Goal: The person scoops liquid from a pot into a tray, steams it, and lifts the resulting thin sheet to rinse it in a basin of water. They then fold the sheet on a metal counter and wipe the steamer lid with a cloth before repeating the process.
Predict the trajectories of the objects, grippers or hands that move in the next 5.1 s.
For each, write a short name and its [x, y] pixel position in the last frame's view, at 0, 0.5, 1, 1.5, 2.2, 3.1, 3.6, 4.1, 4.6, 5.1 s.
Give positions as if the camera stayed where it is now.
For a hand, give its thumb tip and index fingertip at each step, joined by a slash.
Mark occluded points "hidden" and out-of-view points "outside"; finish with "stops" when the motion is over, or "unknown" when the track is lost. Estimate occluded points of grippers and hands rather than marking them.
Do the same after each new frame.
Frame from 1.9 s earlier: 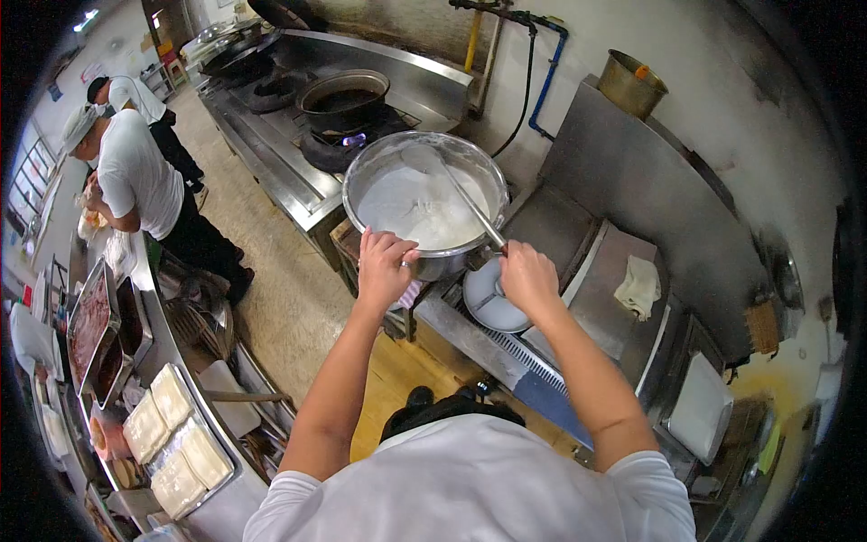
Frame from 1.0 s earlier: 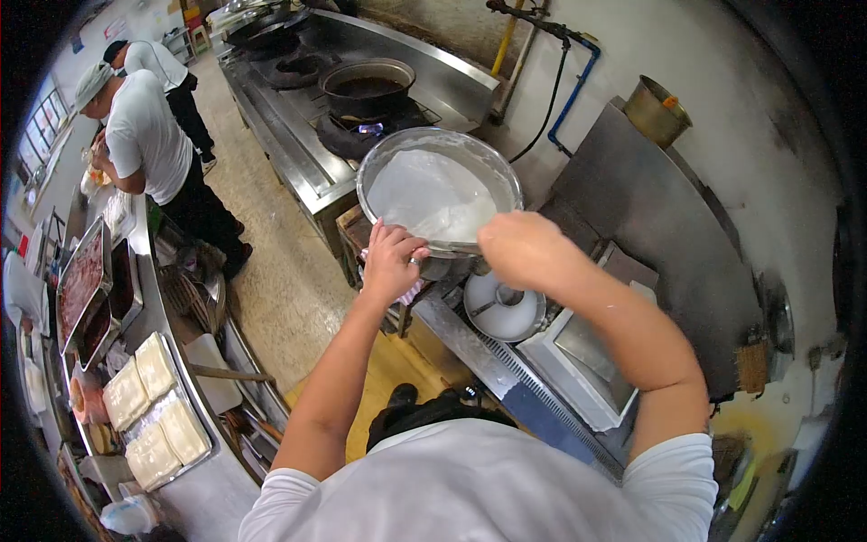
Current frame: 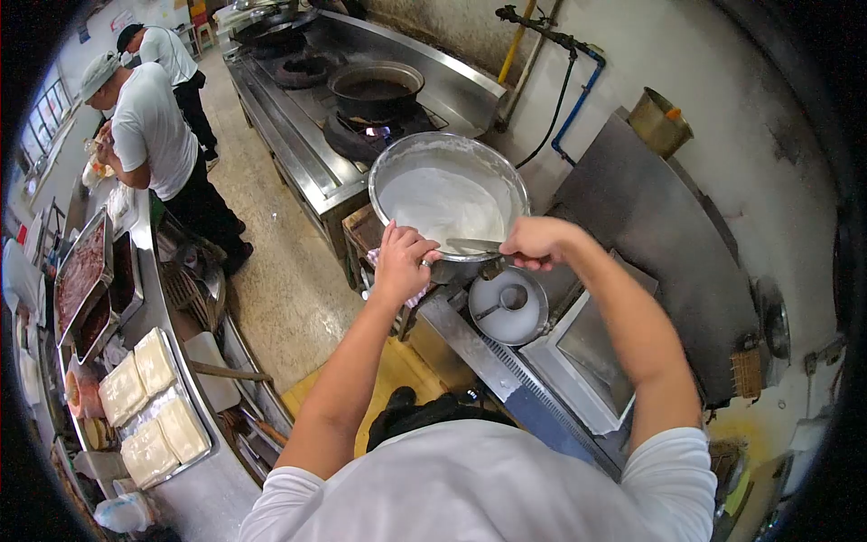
long-handled metal ladle: [467, 245] [476, 228] [490, 221] [483, 233] [454, 244] stops
peaked steel steamer lid: [603, 339] [603, 339] [603, 339] [603, 339] [603, 339] [603, 339] [603, 339] [603, 339] [679, 346] [728, 368]
crumpled off-white towel: [636, 318] [636, 318] [636, 318] [636, 318] [636, 318] [636, 318] [636, 318] [636, 318] [637, 317] [676, 319]
left hand: [436, 255]/[435, 245] [438, 254]/[437, 246] [437, 253]/[437, 243] [447, 258]/[441, 236] [590, 434]/[601, 422] [591, 435]/[588, 429] [596, 428]/[593, 423] [596, 433]/[591, 421] [570, 424]/[567, 415] [535, 428]/[533, 421]
right hand: [503, 250]/[515, 261] [513, 274]/[514, 293] [511, 305]/[519, 294] [514, 269]/[519, 252] [615, 428]/[618, 420] [651, 430]/[644, 434] [641, 425]/[634, 424] [652, 340]/[650, 338] [648, 316]/[650, 316] [681, 325]/[685, 325]

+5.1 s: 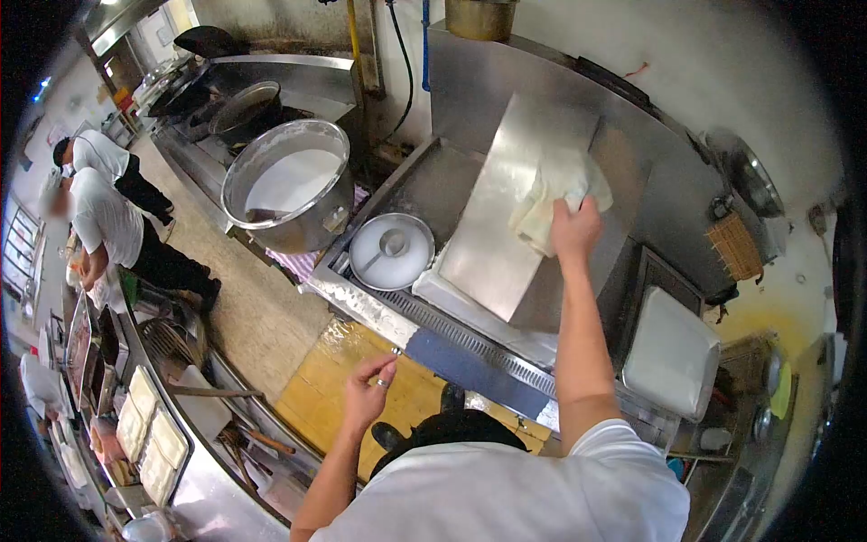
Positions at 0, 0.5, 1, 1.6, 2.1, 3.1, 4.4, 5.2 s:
peaked steel steamer lid: [539, 214] [372, 194] [161, 392] [209, 502] [225, 513] stops
crumpled off-white towel: [558, 198] [443, 148] [159, 409] [196, 519] [209, 527] [202, 523] stops
left hand: [392, 368]/[392, 360] [300, 416]/[301, 404] [228, 507]/[226, 499] outside outside [222, 525]/[220, 519] [490, 473]/[490, 464] [546, 355]/[541, 343]
right hand: [559, 201]/[574, 202] [459, 176]/[509, 180] [164, 423]/[163, 419] [190, 521]/[183, 512] [199, 527]/[194, 521] [231, 502]/[225, 490] [512, 465]/[514, 450] [606, 361]/[607, 357]

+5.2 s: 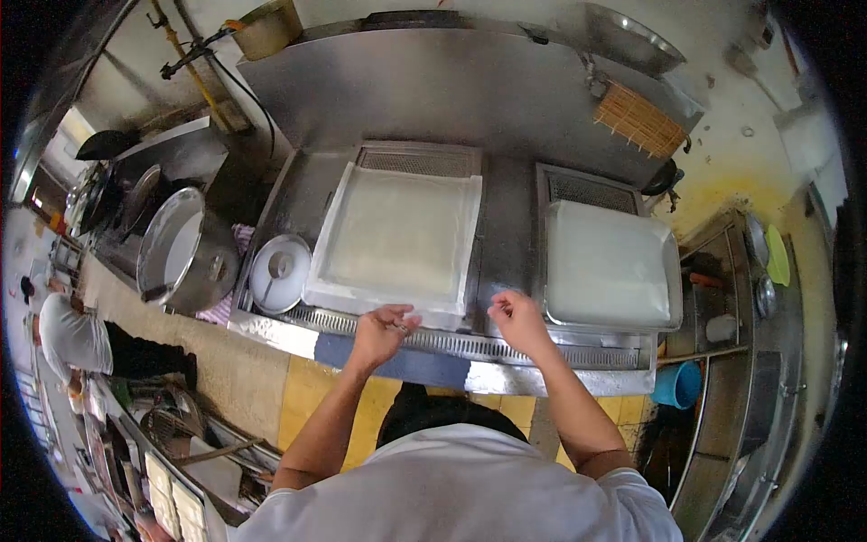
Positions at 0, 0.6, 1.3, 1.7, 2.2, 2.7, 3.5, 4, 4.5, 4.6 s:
white steaming cloth: [400, 241] [409, 251] [403, 234] [370, 274] [308, 389] outside outside outside outside outside
thin steamed rice sheet: [400, 237] [400, 237] [394, 234] [361, 267] [290, 431] outside outside outside hidden hidden
left hand: [415, 324]/[410, 312] [333, 167]/[330, 163] [316, 167]/[317, 164] [235, 256]/[233, 256] [193, 496]/[192, 497] unknown
right hand: [491, 309]/[495, 303] [482, 180]/[488, 176] [488, 176]/[490, 174] [483, 207]/[487, 206] [284, 378]/[284, 380] unknown

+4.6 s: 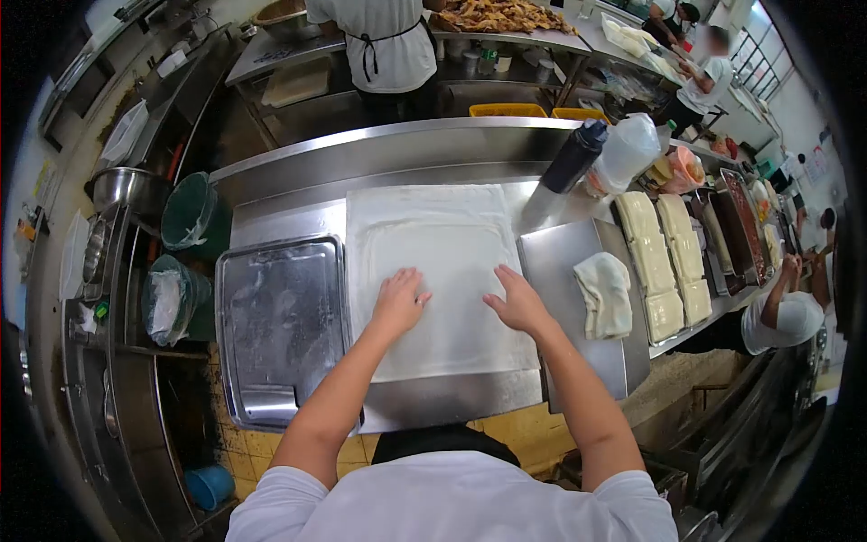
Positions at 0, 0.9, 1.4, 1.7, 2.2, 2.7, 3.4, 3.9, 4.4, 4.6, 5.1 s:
white steaming cloth: [440, 282] [437, 289] [436, 293] [438, 312] [437, 324] [444, 329] [465, 355] [465, 355] [465, 355] [465, 355] hidden
left hand: [426, 295]/[416, 275] [364, 230]/[354, 211] [347, 215]/[346, 211] [345, 279]/[347, 275] [345, 335]/[344, 331] [427, 399]/[420, 371] [471, 462]/[481, 447] [446, 539]/[467, 535] outside outside outside
right hand: [488, 297]/[499, 271] [492, 226]/[506, 208] [501, 206]/[502, 204] [516, 263]/[517, 262] [525, 319]/[526, 321] [499, 390]/[495, 378] [503, 468]/[508, 457] outside outside outside outside

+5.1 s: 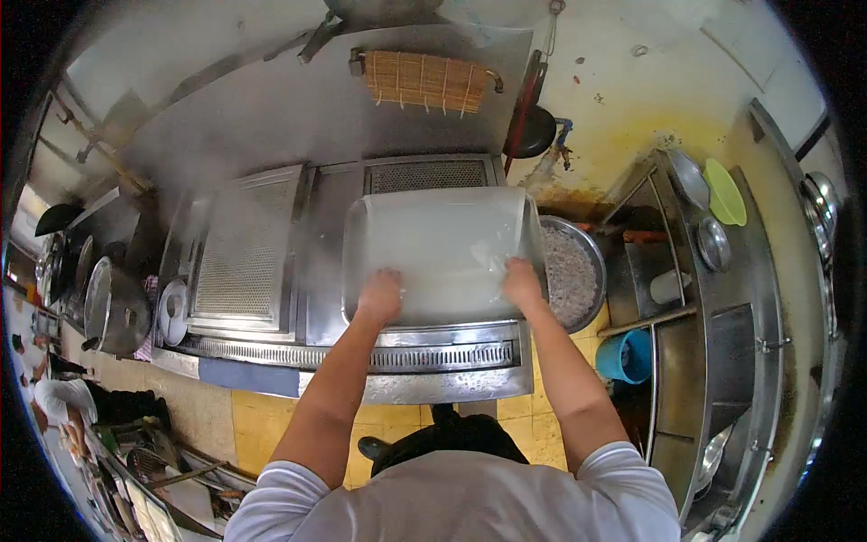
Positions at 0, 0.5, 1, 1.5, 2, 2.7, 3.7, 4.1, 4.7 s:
white steaming cloth: [444, 255] [444, 253] [443, 256] [451, 265] [450, 262] [427, 213] [99, 292] [96, 304] [221, 320]
left hand: [396, 294]/[398, 278] [389, 310]/[392, 307] [391, 259]/[393, 256] [456, 216]/[456, 215] [397, 216]/[396, 213] [251, 196]/[252, 182] [38, 278]/[43, 272] [42, 278]/[46, 273] [176, 301]/[176, 297]
right hand: [506, 273]/[509, 267] [514, 295]/[521, 295] [510, 236]/[511, 235] [499, 222]/[498, 219] [541, 226]/[540, 227] [601, 134]/[585, 120] [67, 245]/[76, 234] [70, 281]/[75, 276] [269, 297]/[272, 296]

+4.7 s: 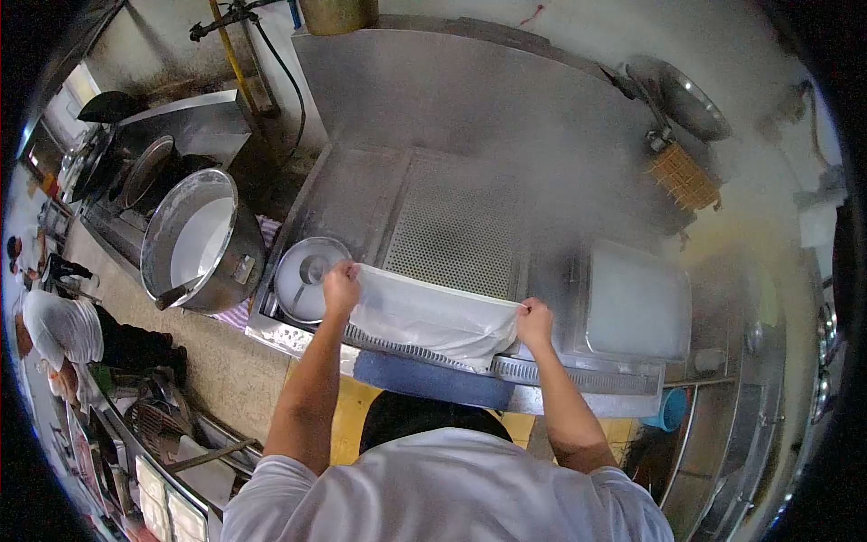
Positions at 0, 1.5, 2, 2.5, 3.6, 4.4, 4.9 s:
white steaming cloth: [433, 316] [453, 266] [442, 259] [445, 259] stops
left hand: [352, 272]/[352, 267] [396, 166]/[394, 163] [391, 176]/[394, 165] [391, 180]/[400, 165] [411, 278]/[416, 267] [420, 306]/[423, 295] [360, 286]/[360, 277]
right hand: [522, 307]/[523, 306] [530, 205]/[537, 202] [449, 195]/[461, 190] [393, 196]/[392, 197] [506, 299]/[507, 298] [517, 254]/[533, 224] [461, 280]/[468, 273]

